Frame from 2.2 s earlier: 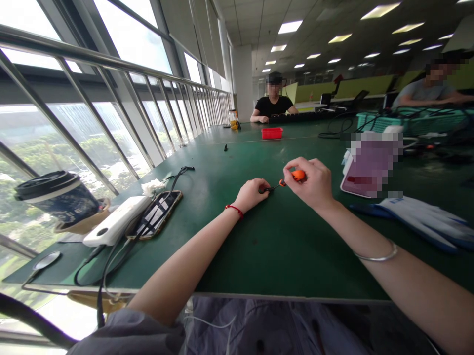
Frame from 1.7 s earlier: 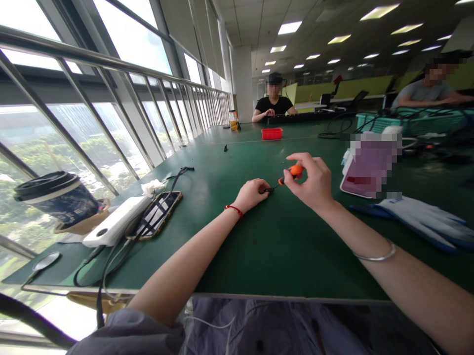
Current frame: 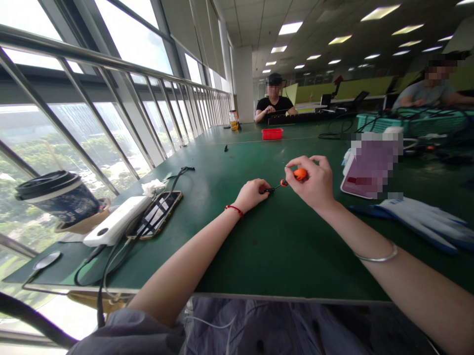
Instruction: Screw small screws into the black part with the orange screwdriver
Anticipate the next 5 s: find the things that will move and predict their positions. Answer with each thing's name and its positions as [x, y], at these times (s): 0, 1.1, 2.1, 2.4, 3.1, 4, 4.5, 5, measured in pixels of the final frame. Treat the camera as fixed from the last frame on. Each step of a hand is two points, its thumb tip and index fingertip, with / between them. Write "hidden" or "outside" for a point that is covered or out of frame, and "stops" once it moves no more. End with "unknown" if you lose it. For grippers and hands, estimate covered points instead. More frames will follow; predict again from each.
right hand: [287, 170]/[288, 168] [286, 171]/[286, 168] [291, 169]/[292, 176] [290, 170]/[291, 177] [292, 170]/[293, 177] [296, 167]/[297, 175] [294, 169]/[295, 162] [292, 170]/[291, 165]

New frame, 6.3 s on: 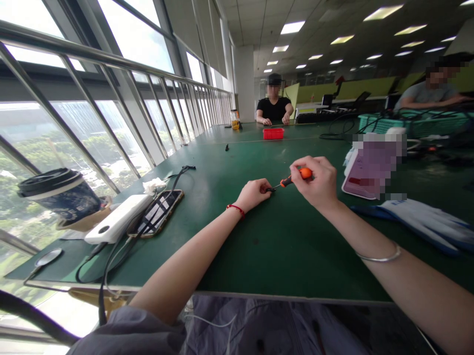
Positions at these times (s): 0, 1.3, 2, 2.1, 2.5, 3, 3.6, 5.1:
right hand: [292, 169]/[294, 171] [291, 171]/[291, 161] stops

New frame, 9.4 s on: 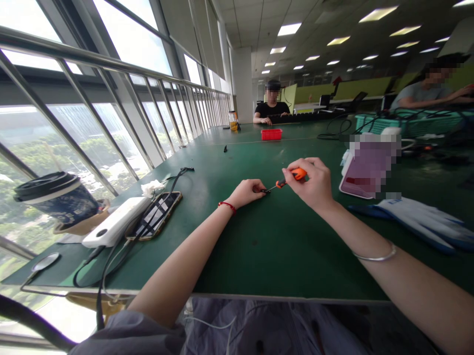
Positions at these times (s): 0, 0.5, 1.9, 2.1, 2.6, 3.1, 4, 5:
orange screwdriver: [287, 180] [282, 180] [277, 185] [277, 184] [282, 185] [299, 167] [292, 176] [292, 177]
right hand: [285, 170]/[288, 176] [283, 184]/[279, 182] [274, 196]/[273, 196] [274, 196]/[274, 196] [286, 194]/[278, 188] [298, 159]/[300, 166] [288, 167]/[293, 176] [285, 169]/[291, 166]

